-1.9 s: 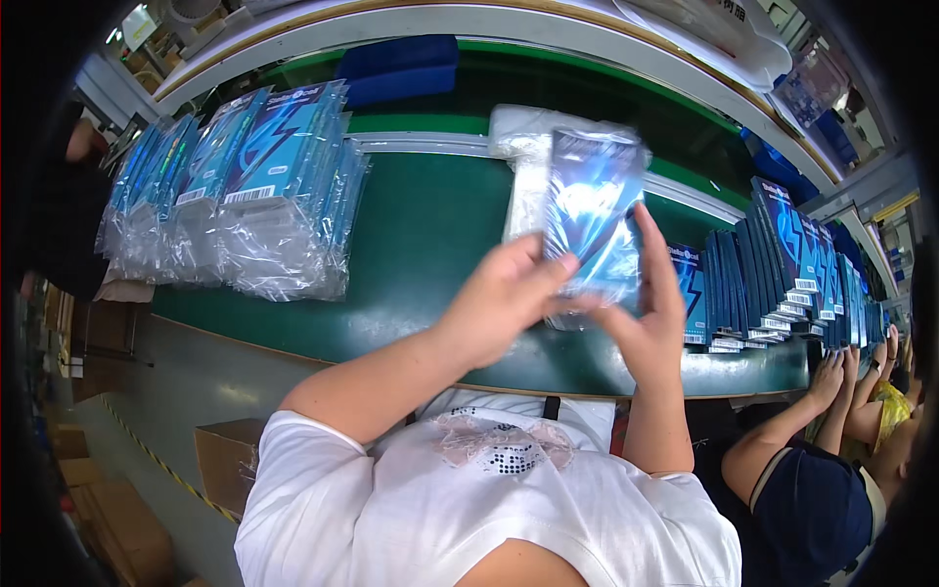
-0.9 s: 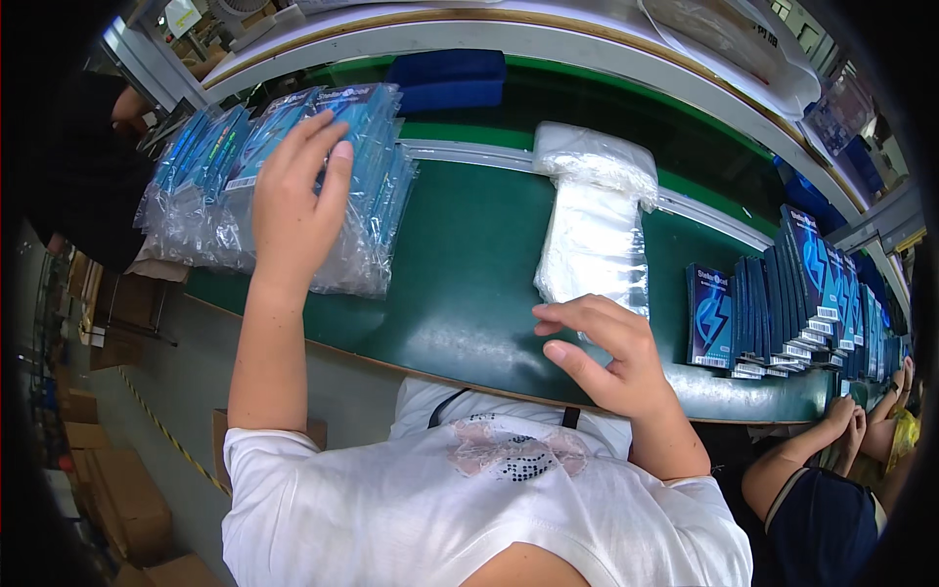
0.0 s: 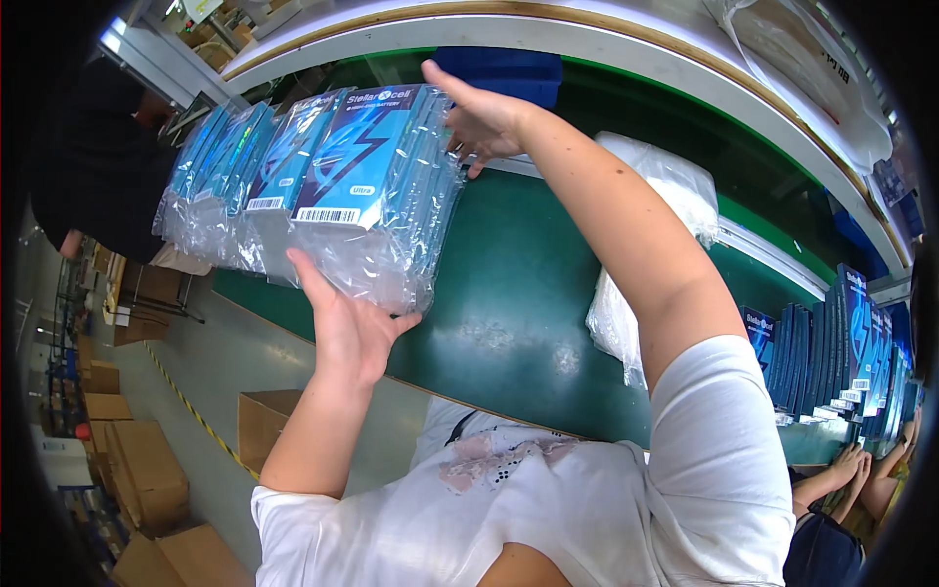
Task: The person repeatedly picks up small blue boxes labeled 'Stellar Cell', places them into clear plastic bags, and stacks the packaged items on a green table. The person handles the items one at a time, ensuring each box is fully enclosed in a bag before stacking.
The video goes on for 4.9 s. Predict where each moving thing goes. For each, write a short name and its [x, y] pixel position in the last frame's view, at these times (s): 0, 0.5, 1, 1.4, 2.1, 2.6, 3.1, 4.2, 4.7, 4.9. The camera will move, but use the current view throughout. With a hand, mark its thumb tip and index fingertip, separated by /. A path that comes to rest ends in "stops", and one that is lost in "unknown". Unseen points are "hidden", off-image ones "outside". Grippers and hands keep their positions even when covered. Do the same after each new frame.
blue box in clear bag: [357, 156] [359, 152] [367, 152] [367, 152] [368, 138] [377, 129] [357, 134] stops
right hand: [425, 66]/[419, 133] [405, 75]/[399, 116] [478, 85]/[466, 124] [496, 146]/[498, 188] [438, 105]/[405, 152] [450, 83]/[478, 134] [422, 76]/[463, 118] [438, 163]/[448, 186] [393, 166]/[467, 132] [359, 178]/[428, 113]

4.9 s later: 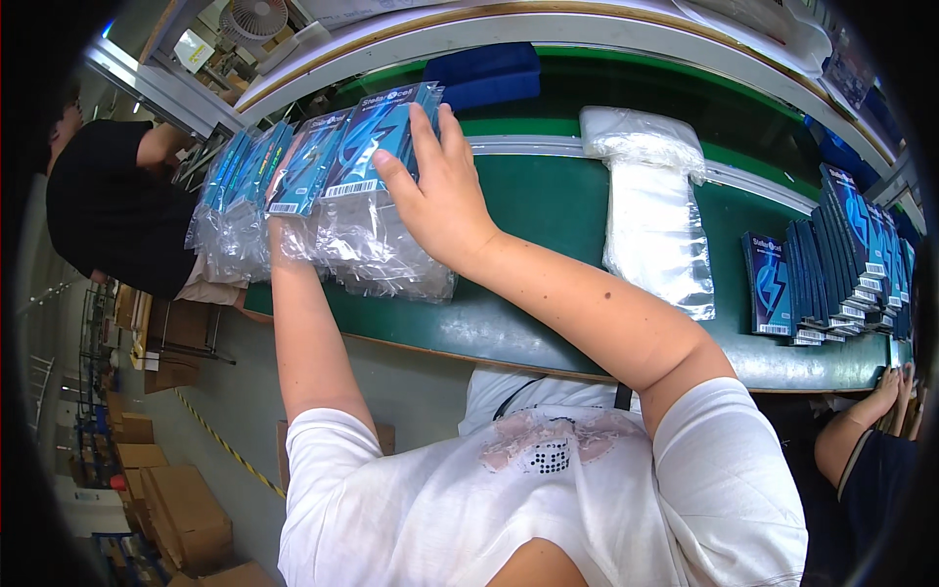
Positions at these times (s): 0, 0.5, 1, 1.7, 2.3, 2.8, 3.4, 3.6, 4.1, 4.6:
stack of bagged blue boxes: [299, 188] [300, 193] [315, 176] [320, 175] [313, 173] [305, 186] stops
blue Stellar Cell box: [769, 285] [769, 285] [769, 285] [769, 285] [769, 285] [769, 285] [751, 283] [753, 274] [714, 370] [676, 339]
clear plastic bag: hidden hidden hidden hidden hidden [656, 247] [670, 254] [667, 252] [657, 247] [651, 228]
left hand: [261, 153]/[298, 136] [263, 182]/[294, 166] [262, 169]/[293, 156] [326, 112]/[303, 136] [322, 113]/[312, 130] [274, 97]/[268, 92] [644, 317]/[681, 301] [647, 324]/[674, 315] [648, 289]/[655, 281] [620, 278]/[622, 266]
right hand: [381, 162]/[430, 107] [376, 174]/[424, 115] [375, 168]/[424, 111] [351, 212]/[358, 158] [335, 203]/[351, 143] [698, 197]/[724, 160] [728, 301]/[766, 259] [733, 289]/[768, 248] [740, 355]/[710, 317] [697, 320]/[682, 287]

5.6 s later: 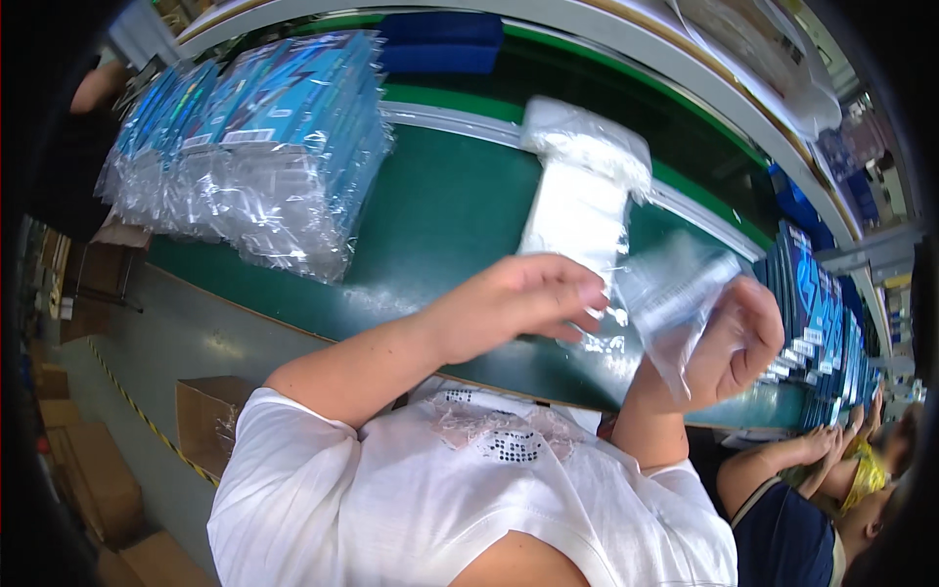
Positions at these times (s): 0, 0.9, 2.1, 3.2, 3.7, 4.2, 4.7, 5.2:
blue Stellar Cell box: [678, 286] [407, 202] [407, 202] [407, 202] hidden hidden hidden hidden
clear plastic bag: [675, 305] [408, 225] [408, 225] [408, 225] hidden hidden hidden hidden
blue Stellar Cell box: hidden [658, 326] [600, 365] [711, 358] [426, 187] [415, 199] [423, 195] [423, 195]
clear plastic bag: [578, 242] [582, 260] [601, 254] [684, 370] [422, 217] [411, 216] [440, 212] [440, 212]
stack of blue Stellar Cell boxes: [789, 301] [789, 301] [789, 301] [789, 301] [789, 301] [757, 312] [737, 302] [732, 287]
blue Stellar Cell box: [803, 282] [803, 282] [803, 282] [803, 282] [803, 282] [788, 272] [757, 251] [738, 225]
left hand: [581, 281]/[606, 290] [547, 350]/[574, 332] [541, 295]/[560, 284] [586, 352]/[607, 346] [377, 224]/[385, 165] [418, 237]/[414, 184] [498, 235]/[484, 170] [742, 153]/[710, 214]
right hand: [712, 294]/[720, 279] [630, 339]/[672, 302] [606, 341]/[606, 311] [671, 365]/[688, 346] [686, 377]/[723, 373] [690, 365]/[744, 376] [667, 366]/[725, 369] [777, 380]/[727, 357]

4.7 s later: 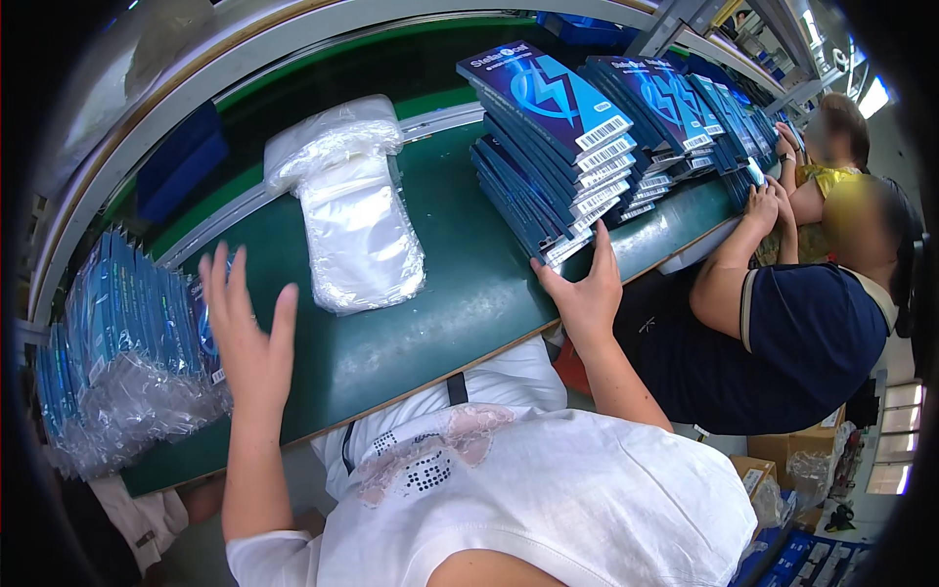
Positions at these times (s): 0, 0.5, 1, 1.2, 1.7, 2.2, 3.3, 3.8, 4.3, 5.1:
stack of blue Stellar Cell boxes: [552, 158] [520, 152] [541, 152] [534, 152] [482, 171] stops
blue Stellar Cell box: [543, 97] [508, 91] [552, 110] [546, 118] [539, 73] [472, 262] [408, 304] [390, 294] [394, 220] [208, 321]
clear plastic bag: [361, 239] [361, 239] [361, 239] [361, 239] [349, 244] [329, 251] [334, 222] [347, 228] [384, 254] [217, 339]
left hand: [286, 289]/[240, 251] [448, 32]/[481, 103] [510, 42]/[497, 120] [477, 51]/[468, 106] [344, 306]/[351, 289] [333, 290]/[344, 271] [339, 292]/[344, 261] [372, 262]/[367, 246] [371, 305]/[413, 282] [249, 341]/[223, 309]
right hand: [540, 263]/[602, 222] [650, 195]/[598, 209] [647, 150]/[571, 167] [665, 174]/[618, 190] [520, 107]/[564, 36] [483, 215]/[428, 236] [420, 271]/[411, 240] [423, 281]/[426, 272] [467, 253]/[444, 222] [418, 315]/[377, 255]

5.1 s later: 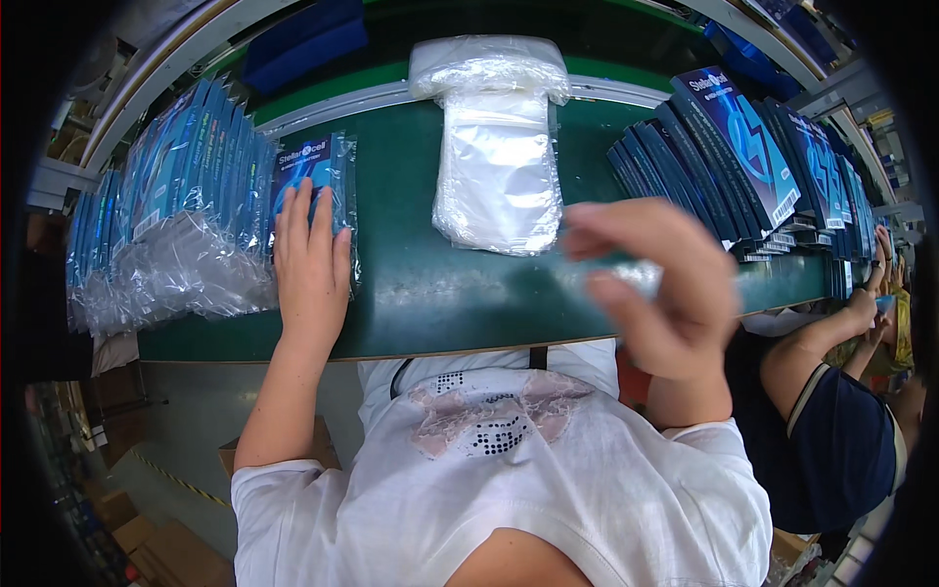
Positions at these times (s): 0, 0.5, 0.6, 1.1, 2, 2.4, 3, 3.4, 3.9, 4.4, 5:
blue Stellar Cell box: [741, 147] [744, 126] [772, 129] [521, 291] [518, 228] [615, 152] [302, 191] stops
clear plastic bag: [497, 173] [505, 176] [511, 177] [518, 152] [516, 126] [611, 187] [309, 213] stops
blue Stellar Cell box: hidden hidden [741, 155] [741, 155] [741, 155] [741, 155] [741, 155] [741, 155] [775, 204] [508, 324] [513, 294]
left hand: [342, 234]/[325, 192] [464, 227]/[485, 208] [474, 222]/[494, 202] [475, 215]/[483, 199] [496, 203]/[493, 186] [537, 264]/[566, 266] [322, 227]/[303, 186] [437, 226]/[442, 179] [463, 225]/[477, 213] [460, 234]/[468, 219] [442, 223]/[446, 204]
right hand: [596, 282]/[585, 202] [725, 159]/[771, 102] [733, 182]/[812, 117] [547, 256]/[508, 218] [548, 224]/[557, 251] [635, 261]/[637, 213] [524, 318]/[510, 232] [741, 156]/[787, 103] [740, 245]/[777, 140] [540, 297]/[498, 244] [530, 283]/[521, 212]

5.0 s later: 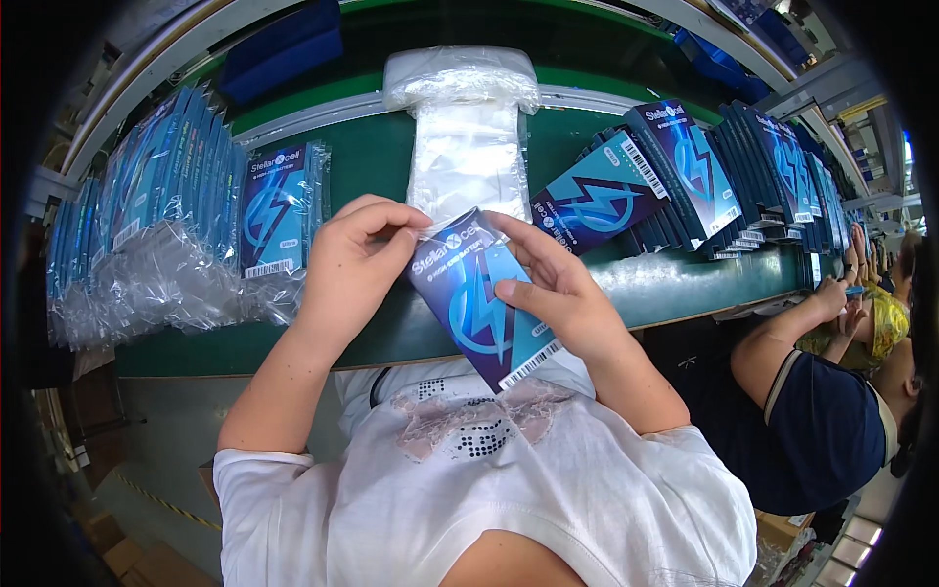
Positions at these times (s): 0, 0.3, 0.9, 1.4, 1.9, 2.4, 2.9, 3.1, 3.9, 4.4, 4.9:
blue Stellar Cell box: [484, 301] [480, 290] [421, 244] [536, 254] [276, 216] stops
clear plastic bag: [468, 176] [466, 172] [427, 159] [526, 268] [287, 232] [274, 243] stops
blue Stellar Cell box: [599, 195] [599, 195] [599, 195] [599, 195] [595, 200] [555, 294] [506, 310] [499, 268] [497, 229] [457, 204] [502, 250]
clear plastic bag: hidden hidden [483, 175] [483, 175] [483, 175] [472, 186] [481, 169] [480, 157] [480, 165] [441, 155] [485, 292]
left hand: [413, 234]/[417, 215] [406, 239]/[416, 212] [379, 218]/[385, 193] [371, 231]/[455, 245] [297, 260]/[267, 202] [427, 239]/[445, 222] [442, 213]/[456, 192] [430, 209]/[452, 187] [458, 239]/[469, 206] [437, 166]/[442, 141] [472, 212]/[519, 223]
right hand: [501, 289]/[490, 221] [504, 272]/[509, 220] [455, 308]/[472, 233] [452, 336]/[426, 325] [593, 217]/[558, 162] [561, 341]/[566, 252] [528, 282]/[485, 232] [525, 243]/[478, 202] [523, 213]/[536, 207] [488, 303]/[526, 158] [450, 305]/[423, 287]

